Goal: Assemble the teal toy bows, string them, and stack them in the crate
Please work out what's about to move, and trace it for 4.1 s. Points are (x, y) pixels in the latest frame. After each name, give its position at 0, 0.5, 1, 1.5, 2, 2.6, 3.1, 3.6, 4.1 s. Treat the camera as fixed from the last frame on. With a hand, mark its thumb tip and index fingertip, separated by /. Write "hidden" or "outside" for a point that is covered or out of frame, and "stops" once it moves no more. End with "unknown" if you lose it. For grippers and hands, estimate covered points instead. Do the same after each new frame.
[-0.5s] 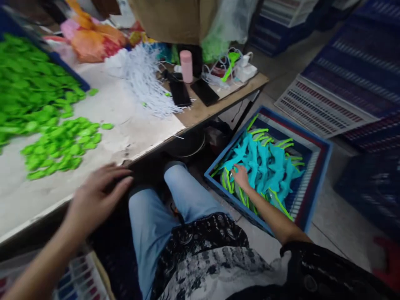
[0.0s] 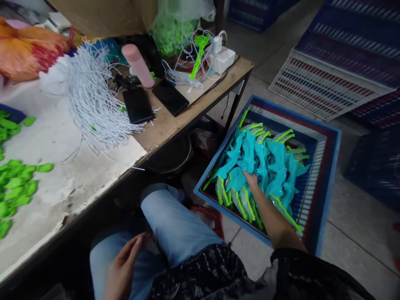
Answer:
teal toy bow: hidden hidden (180, 167) (98, 287) (111, 259) (117, 251) (118, 245) (124, 244) (126, 241)
teal toy bow: hidden hidden (202, 182) outside outside outside hidden hidden hidden
green plastic cap: hidden hidden hidden hidden hidden (50, 198) (57, 206) (114, 254) (123, 243)
left hand: (144, 237)/(147, 233) (132, 245)/(137, 242) (179, 222)/(154, 164) outside/(96, 258) (120, 269)/(94, 248) (153, 289)/(141, 260) (123, 277)/(127, 257) (110, 242)/(120, 240) (109, 248)/(116, 245)

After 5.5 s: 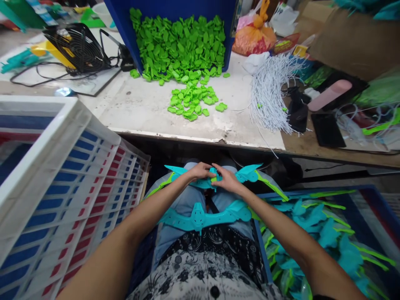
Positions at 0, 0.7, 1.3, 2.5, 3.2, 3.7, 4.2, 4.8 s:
teal toy bow: (212, 177) (216, 178) (220, 180) (218, 179) (220, 179) stops
teal toy bow: (198, 218) (198, 218) (198, 218) (198, 218) (198, 218) (198, 218) (206, 212) (210, 221)
green plastic cap: (221, 107) (221, 107) (227, 120) (220, 179) (222, 181) stops
green plastic cap: hidden hidden hidden (233, 118) (233, 118) (233, 118) (233, 119) (243, 129)
left hand: (218, 176)/(214, 175) (213, 184)/(217, 172) (220, 184)/(215, 181) (223, 173)/(219, 177) (223, 179)/(220, 176) (222, 179)/(219, 175) (211, 194)/(207, 185) (214, 211)/(211, 204)
right hand: (212, 183)/(212, 163) (222, 123)/(219, 121) (228, 123)/(228, 121) (220, 184)/(217, 180) (222, 186)/(221, 177) (219, 184)/(219, 169) (233, 122)/(233, 118) (244, 127)/(247, 127)

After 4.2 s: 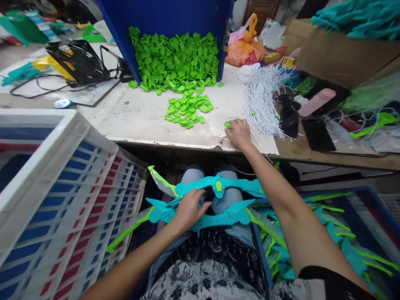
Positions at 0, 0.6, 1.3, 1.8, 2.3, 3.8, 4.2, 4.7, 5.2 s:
teal toy bow: (201, 219) (207, 225) (217, 218) (215, 220) (216, 217) (221, 226) (218, 220) stops
green plastic cap: (228, 126) (238, 135) (220, 213) (217, 215) (217, 216) hidden hidden hidden hidden
green plastic cap: hidden hidden hidden hidden hidden (238, 138) (239, 140) (227, 177) (218, 215)
left hand: (208, 201)/(205, 191) (212, 218)/(209, 211) (220, 197)/(218, 207) (222, 206)/(219, 209) (221, 209)/(219, 205) (221, 218)/(218, 223) (218, 211)/(213, 214) stops
right hand: (228, 129)/(228, 125) (240, 133)/(242, 133) (224, 216)/(218, 210) (220, 220)/(216, 215) (216, 218)/(217, 202) (242, 136)/(245, 138) (245, 146)/(238, 142) (230, 182)/(227, 176) (221, 223)/(216, 218)

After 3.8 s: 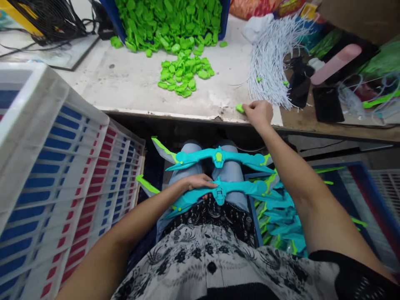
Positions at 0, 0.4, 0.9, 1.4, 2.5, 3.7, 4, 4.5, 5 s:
teal toy bow: (219, 156) (219, 156) (219, 156) (219, 156) (220, 157) (210, 157) (208, 157) (206, 156) (204, 156)
teal toy bow: (219, 191) (216, 186) (217, 187) (215, 187) (217, 185) (210, 187) stops
green plastic cap: (240, 108) (242, 109) (227, 147) (216, 184) (217, 185) hidden hidden hidden hidden
white bow string: hidden hidden hidden hidden hidden hidden (268, 150) (250, 127) (271, 141)
left hand: (219, 186)/(216, 191) (217, 180)/(212, 183) (220, 179)/(214, 184) (218, 177)/(213, 183) (206, 184)/(210, 174) (213, 167)/(209, 147) (210, 165)/(207, 147) (209, 164)/(205, 146) (207, 163)/(203, 146)
right hand: (245, 104)/(248, 108) (247, 115)/(240, 111) (230, 151)/(227, 146) (219, 191)/(214, 186) (229, 162)/(227, 150) (269, 127)/(268, 132) (284, 178)/(279, 178) (289, 92)/(282, 93) (273, 89)/(269, 88)

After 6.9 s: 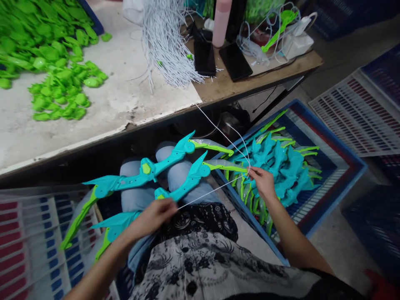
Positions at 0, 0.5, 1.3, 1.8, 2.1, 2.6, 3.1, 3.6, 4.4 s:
teal toy bow: (147, 170) (147, 170) (145, 171) (144, 172) (142, 171) (145, 171) (153, 166) (151, 160) (153, 163)
teal toy bow: (162, 198) (164, 207) stops
white bow string: (209, 193) (192, 207) stops
white bow string: (228, 129) (216, 139) (219, 125) (202, 138) (191, 134) (143, 174) (153, 192) (118, 196) (126, 184)
left hand: (181, 209)/(176, 218) (145, 229)/(145, 223) (197, 163)/(201, 160) (231, 159)/(230, 162) (219, 153)/(217, 158) (6, 208)/(4, 223) (110, 214)/(123, 208) (5, 223)/(21, 219) outside/(7, 192)
right hand: (248, 169)/(247, 167) (249, 173)/(248, 172) (232, 151)/(231, 152) (228, 157)/(225, 154) (226, 154)/(226, 143) (228, 147)/(230, 133) (139, 190)/(127, 185) (144, 168)/(137, 162) (142, 170)/(134, 165)

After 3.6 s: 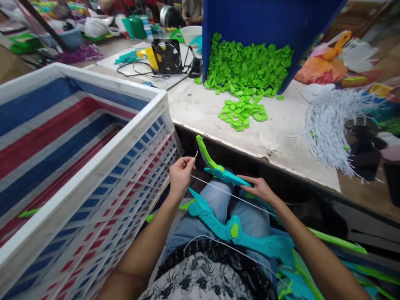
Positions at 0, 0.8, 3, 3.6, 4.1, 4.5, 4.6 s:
teal toy bow: (245, 183) (246, 187) hidden hidden (265, 197) (249, 200) (246, 207)
white bow string: (241, 198) (245, 194) hidden hidden hidden (251, 214) (244, 222)
left hand: (194, 159)/(194, 160) (197, 141)/(197, 143) unknown

